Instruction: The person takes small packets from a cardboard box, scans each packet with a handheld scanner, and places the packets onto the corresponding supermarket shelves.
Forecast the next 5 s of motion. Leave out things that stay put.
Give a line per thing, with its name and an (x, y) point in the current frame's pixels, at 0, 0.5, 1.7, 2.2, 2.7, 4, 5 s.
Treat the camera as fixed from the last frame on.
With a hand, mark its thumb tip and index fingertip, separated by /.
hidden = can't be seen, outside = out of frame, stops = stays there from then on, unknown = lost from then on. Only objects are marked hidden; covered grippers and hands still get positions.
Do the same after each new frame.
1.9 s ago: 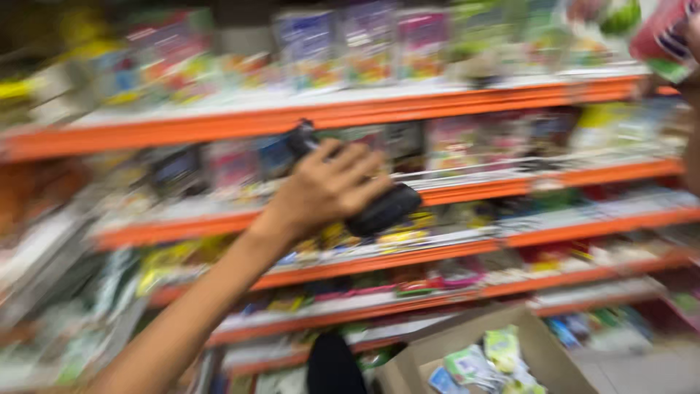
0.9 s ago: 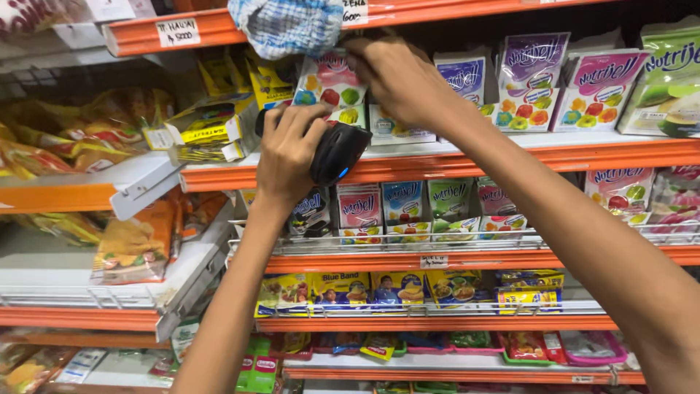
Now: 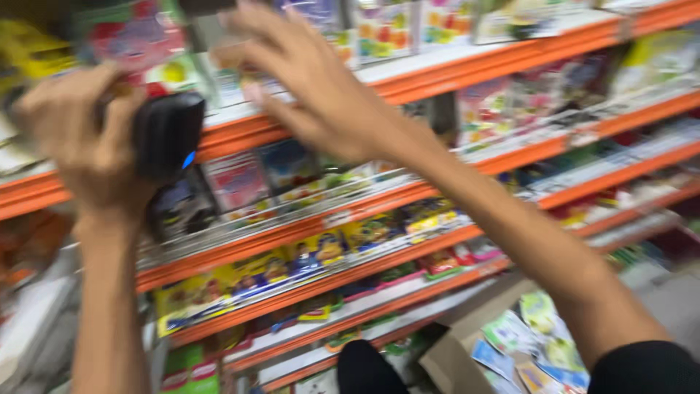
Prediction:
black handheld barcode scanner: (162, 134) (567, 331) outside (686, 391) outside (614, 379) (544, 267)
red and green Nutrijell packet: hidden hidden (592, 341) (593, 339) (527, 349) (521, 337) (486, 309)
left hand: (153, 116)/(132, 112) (572, 349)/(556, 304) (583, 334)/(596, 318) (603, 334)/(597, 303) (533, 357)/(537, 352) (525, 352)/(523, 348) (469, 333)/(474, 281)
right hand: (260, 95)/(245, 59) (538, 363)/(563, 311) outside (639, 372)/(665, 360) (573, 382)/(576, 364) (589, 393)/outside (514, 307)/(510, 270)

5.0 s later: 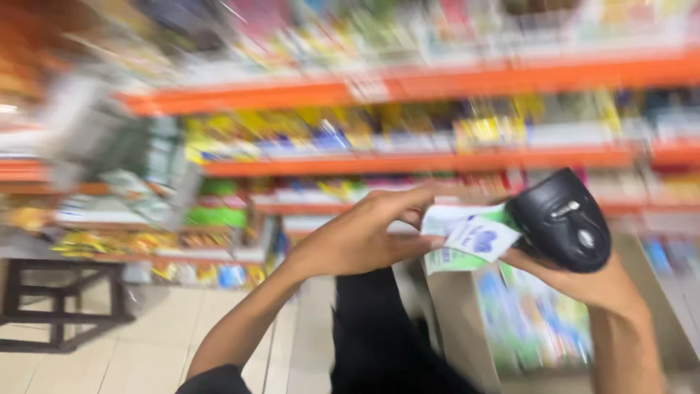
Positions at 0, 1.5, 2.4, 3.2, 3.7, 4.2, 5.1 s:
black handheld barcode scanner: (560, 219) outside outside (528, 249) (604, 378) outside outside
red and green Nutrijell packet: (468, 235) outside outside outside hidden hidden hidden
left hand: (435, 248)/(462, 199) outside outside outside (581, 267)/(587, 262) (592, 356)/(613, 316) (561, 312)/(562, 294)
right hand: (506, 249)/(520, 211) outside outside (466, 206)/(485, 178) (584, 384)/(593, 374) outside (626, 369)/(640, 373)

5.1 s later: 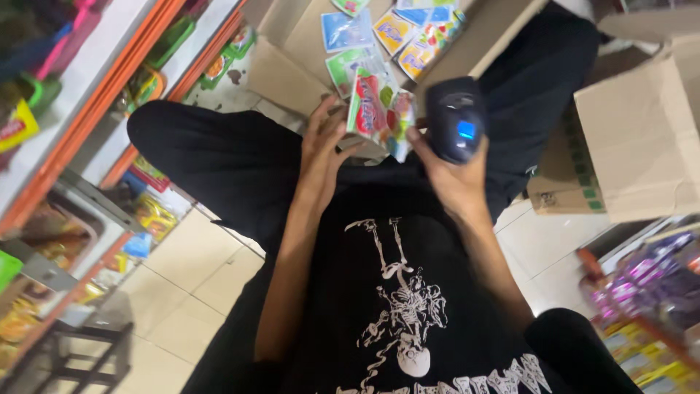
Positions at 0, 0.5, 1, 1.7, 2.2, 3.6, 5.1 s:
black handheld barcode scanner: (455, 118) (444, 182) (390, 161) (371, 135) (363, 139) (420, 91) hidden
red and green Nutrijell packet: (377, 109) (369, 136) (307, 119) (289, 105) (276, 105) (345, 136) hidden
left hand: (341, 129)/(338, 104) (295, 187)/(310, 174) (324, 152)/(318, 126) (324, 135)/(304, 112) (306, 137)/(291, 113) (337, 176)/(315, 121) unknown
right hand: (408, 138)/(419, 131) (407, 171)/(425, 159) (358, 179)/(368, 176) (361, 163)/(360, 151) (344, 163)/(348, 155) (370, 130)/(392, 114) unknown

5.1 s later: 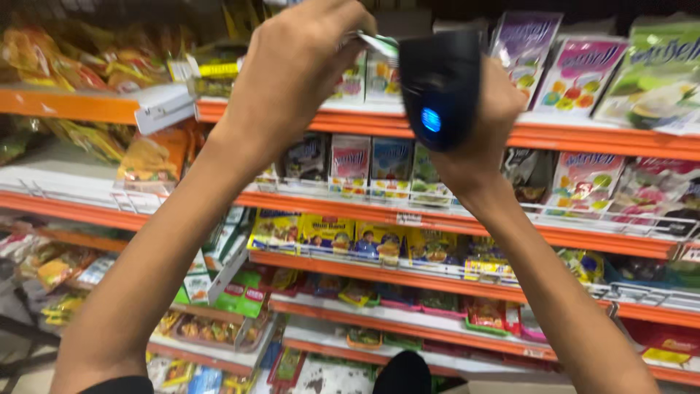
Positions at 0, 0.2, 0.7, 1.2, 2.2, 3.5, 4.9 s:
black handheld barcode scanner: (440, 88) (406, 23) (369, 73) (345, 136) outside outside outside
red and green Nutrijell packet: (380, 46) (296, 16) (281, 27) (297, 51) hidden hidden hidden
left hand: (351, 51)/(358, 33) (294, 34)/(306, 8) (294, 27)/(286, 21) (314, 59)/(310, 20) outside outside outside
right hand: (416, 76)/(438, 61) (391, 48)/(399, 21) (364, 102)/(366, 62) (369, 154)/(354, 129) outside outside outside

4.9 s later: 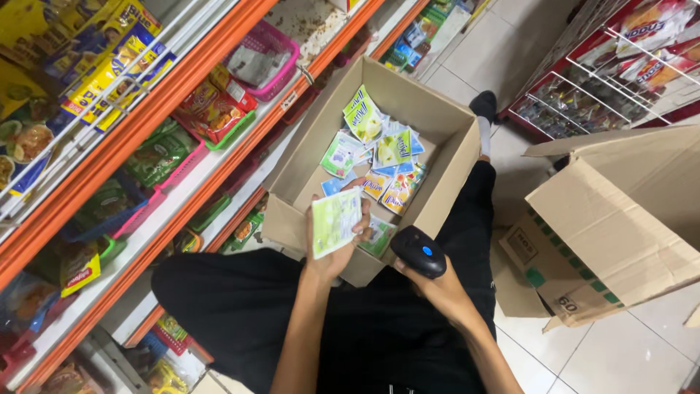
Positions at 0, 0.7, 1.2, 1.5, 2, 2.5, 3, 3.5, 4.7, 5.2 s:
black handheld barcode scanner: (419, 252) (405, 257) (422, 240) (427, 191) (329, 176) (302, 211) (339, 233) outside hidden hidden
lime green Nutrijell packet: (337, 222) (337, 209) (380, 220) (356, 204) (259, 232) (200, 365) (149, 356) (27, 48) hidden hidden
left hand: (317, 196)/(362, 182) (320, 183)/(379, 169) (359, 198)/(381, 181) (337, 215)/(319, 202) (151, 360)/(96, 334) (152, 348)/(156, 323) (92, 365)/(72, 322) outside unknown
right hand: (397, 265)/(403, 267) (419, 276)/(408, 241) (430, 256)/(425, 231) (399, 222)/(399, 192) (289, 230)/(296, 181) (304, 240)/(294, 225) (297, 278)/(287, 228) (82, 87)/outside unknown

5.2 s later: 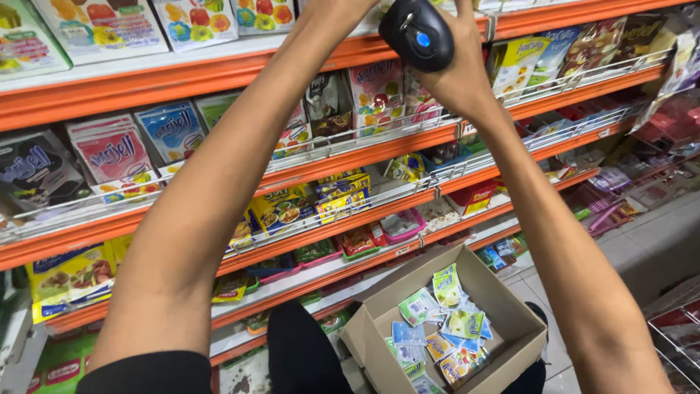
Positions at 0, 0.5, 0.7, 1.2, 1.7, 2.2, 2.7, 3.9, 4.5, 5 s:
black handheld barcode scanner: (417, 33) (413, 40) (418, 35) (429, 39) (496, 249) (499, 385) (493, 376) (480, 390) outside outside
lime green Nutrijell packet: (463, 323) (463, 323) (463, 323) (463, 323) (463, 323) (463, 323) (532, 271) (491, 313) outside (358, 338)
right hand: (415, 62)/(415, 28) (407, 56)/(406, 18) (413, 55)/(407, 23) (414, 59)/(418, 26) (462, 242)/(467, 237) (480, 377)/(482, 375) (482, 381)/(489, 372) (457, 391)/(460, 382) outside/(461, 384) (470, 393)/outside

